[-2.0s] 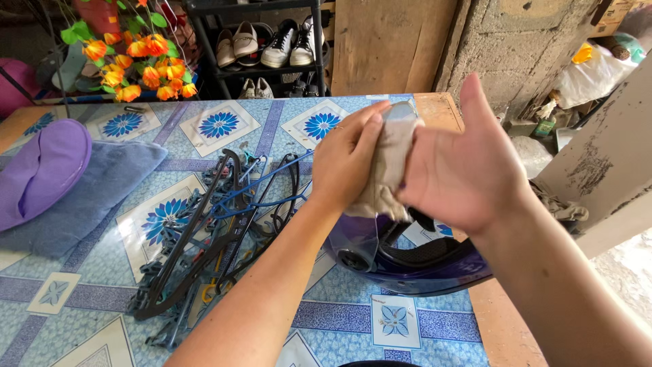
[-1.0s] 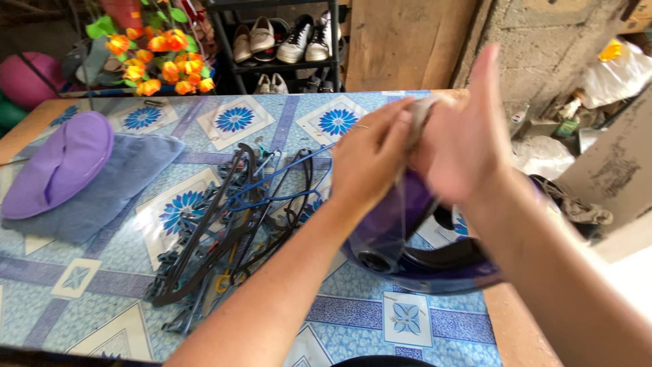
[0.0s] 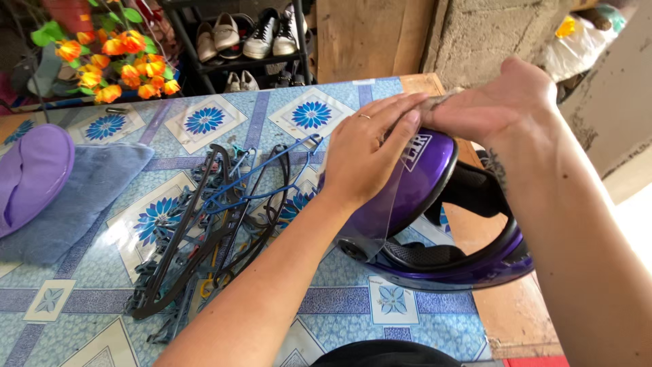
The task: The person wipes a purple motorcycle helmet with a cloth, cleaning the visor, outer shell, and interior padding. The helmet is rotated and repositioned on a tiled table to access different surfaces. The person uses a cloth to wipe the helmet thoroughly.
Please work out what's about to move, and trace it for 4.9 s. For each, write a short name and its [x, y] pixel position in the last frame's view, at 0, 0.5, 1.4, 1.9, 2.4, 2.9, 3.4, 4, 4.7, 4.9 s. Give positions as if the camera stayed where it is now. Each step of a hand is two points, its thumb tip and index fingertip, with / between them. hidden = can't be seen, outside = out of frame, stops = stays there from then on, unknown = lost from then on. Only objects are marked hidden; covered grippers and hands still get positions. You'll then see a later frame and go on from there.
purple motorcycle helmet: [428, 204] [416, 201] [414, 198] [409, 202] [420, 206] [424, 206] [377, 224] [377, 230] [382, 230] [380, 224]
beige cleaning cloth: [430, 105] [401, 141] [392, 154] [410, 163] [417, 154] [434, 178] [365, 166] [370, 172] [366, 178] [356, 164]
left hand: [416, 117]/[424, 99] [398, 104]/[405, 90] [368, 97]/[379, 84] [383, 108]/[395, 93] [405, 119]/[417, 103] [403, 113]/[417, 96] [279, 104]/[319, 116] [321, 115]/[344, 119] [338, 116]/[353, 118] [317, 115]/[334, 118]
right hand: [507, 77]/[437, 101] [472, 76]/[371, 113] [369, 174]/[358, 160] [349, 189]/[357, 163] [367, 177]/[372, 169] [391, 161]/[411, 160] [385, 148]/[382, 128] [307, 203]/[321, 181] [334, 198]/[332, 189] [312, 223]/[311, 211]

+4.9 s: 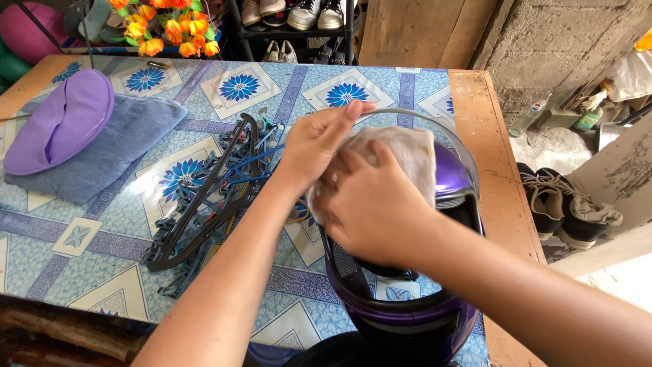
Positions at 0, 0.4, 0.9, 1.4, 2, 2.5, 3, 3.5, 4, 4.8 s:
purple motorcycle helmet: [402, 232] [382, 230] [364, 230] [360, 235] [359, 224] [358, 219] [370, 219] [372, 221] [377, 213] [376, 216]
beige cleaning cloth: [387, 165] [360, 171] [349, 191] [539, 158] [351, 138] [357, 180] [396, 111] [434, 149] [436, 162] [431, 153]
left hand: [354, 107]/[371, 111] [315, 105]/[322, 132] [293, 120]/[280, 132] [311, 108]/[338, 135] [315, 127]/[336, 141] [309, 106]/[355, 129] [319, 116]/[354, 130] [319, 122]/[353, 144] [341, 113]/[340, 135] [342, 116]/[347, 147]
right hand: [331, 220]/[332, 206] [360, 212]/[346, 163] [350, 214]/[351, 210] [453, 178]/[454, 137] [362, 138]/[357, 122] [369, 187]/[380, 136] [379, 118]/[392, 106] [423, 120]/[400, 118] [438, 138]/[423, 131] [419, 131]/[402, 147]

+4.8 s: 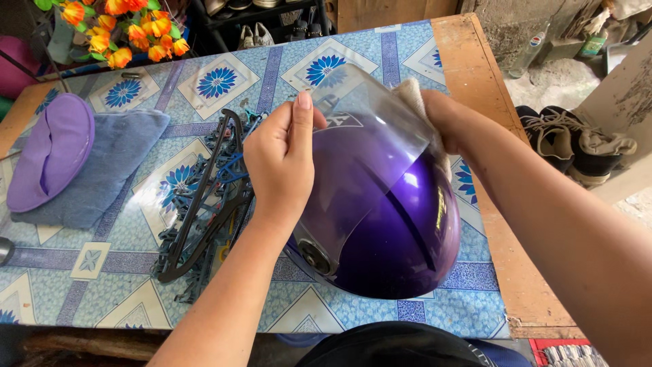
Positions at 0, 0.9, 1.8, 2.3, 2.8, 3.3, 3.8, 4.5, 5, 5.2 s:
purple motorcycle helmet: [369, 194] [406, 197] [404, 201] [407, 202] [407, 199] [410, 218] [405, 206] [415, 232] [416, 222] [405, 202]
beige cleaning cloth: [420, 114] [455, 105] [432, 79] [465, 87] [485, 155] [384, 189] [375, 190] [418, 138] [404, 151] [344, 197]
left hand: [304, 97]/[320, 129] [389, 68]/[406, 91] [291, 113]/[326, 119] [367, 91]/[379, 80] [367, 77]/[376, 72] [395, 95]/[411, 91] [384, 85]/[396, 79] [400, 116]/[416, 108] [409, 110]/[419, 98] [380, 74]/[386, 76]
right hand: [403, 93]/[389, 114] [422, 152]/[448, 108] [413, 90]/[405, 79] [459, 83]/[458, 111] [511, 106]/[488, 103] [520, 48]/[365, 105] [480, 101]/[343, 149] [584, 99]/[481, 111] [489, 72]/[382, 95] [454, 101]/[316, 158]

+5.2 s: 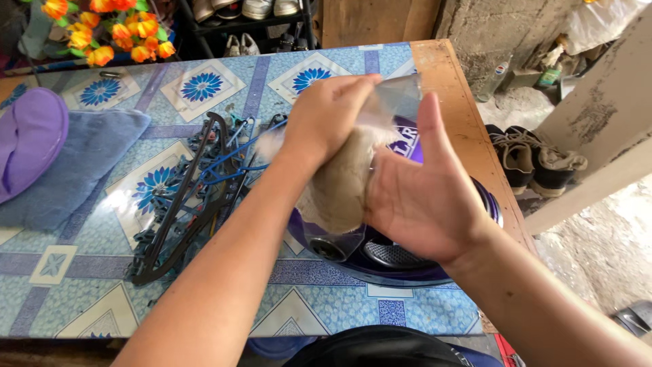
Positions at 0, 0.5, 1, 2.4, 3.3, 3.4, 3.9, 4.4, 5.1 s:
purple motorcycle helmet: [392, 194] [399, 181] [386, 163] [381, 158] [373, 157] [374, 159] [385, 163] stops
beige cleaning cloth: [341, 178] [368, 128] [358, 94] [384, 120] [396, 139] [398, 149] [409, 170] [468, 108] [415, 112]
left hand: [375, 75]/[379, 80] [382, 70]/[385, 69] [341, 49]/[344, 61] [381, 57]/[383, 34] [352, 52]/[354, 40] [355, 53]/[355, 32] [373, 56]/[379, 37] [376, 48]/[384, 28] [364, 40]/[386, 20]
right hand: [441, 94]/[316, 143] [488, 38]/[389, 58] outside [394, 133]/[387, 112] [376, 108]/[372, 116] [363, 132]/[365, 136] [380, 153]/[378, 150] [467, 43]/[453, 73] [395, 77]/[405, 50]

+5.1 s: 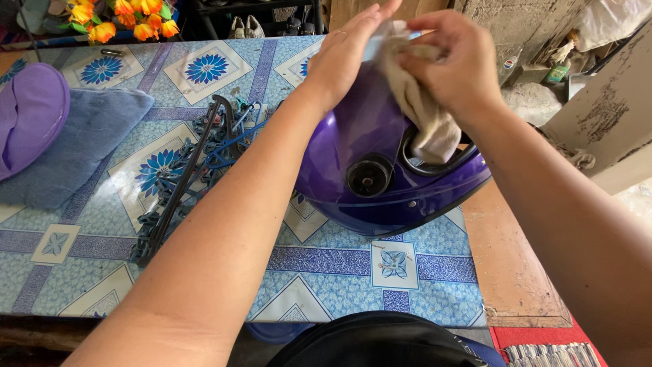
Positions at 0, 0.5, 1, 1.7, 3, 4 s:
purple motorcycle helmet: [387, 148] [383, 143] [371, 146] [381, 146] [387, 166] [390, 173]
beige cleaning cloth: [420, 97] [387, 91] [370, 95] [387, 122] [405, 137] [445, 106]
left hand: [369, 19]/outside [365, 17]/[377, 5] [361, 19]/outside [373, 45]/[359, 10] [361, 55]/[372, 37] [346, 51]/[361, 40]
right hand: [401, 59]/[412, 30] [423, 19]/outside [397, 132]/[394, 92] [427, 170]/[406, 154] [361, 102]/[353, 93] [467, 79]/[462, 83]

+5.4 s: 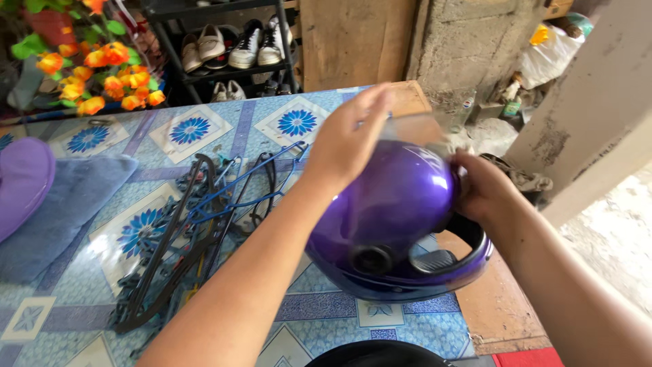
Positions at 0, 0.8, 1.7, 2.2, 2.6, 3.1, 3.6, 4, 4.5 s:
purple motorcycle helmet: [397, 212] [379, 211] [383, 219] [383, 219] [383, 219] [383, 219] [383, 219] [383, 219] [391, 217]
beige cleaning cloth: [458, 158] [480, 73] [370, 137] [381, 91] [356, 93] [361, 58] [395, 49] [407, 131] [387, 152]
left hand: [385, 103]/[379, 92] [343, 120]/[330, 114] [321, 96]/[337, 106] [297, 59]/[297, 63] outside [282, 31]/outside [297, 44]/[303, 26] [333, 133]/[337, 133] [341, 173]/[332, 165]
right hand: [448, 161]/[438, 160] [499, 38]/[488, 30] [436, 38]/[402, 74] [440, 21]/[433, 18] [453, 32]/[455, 2] [437, 28]/outside [522, 39]/[508, 32] [476, 101]/[478, 101] [384, 151]/[375, 134]

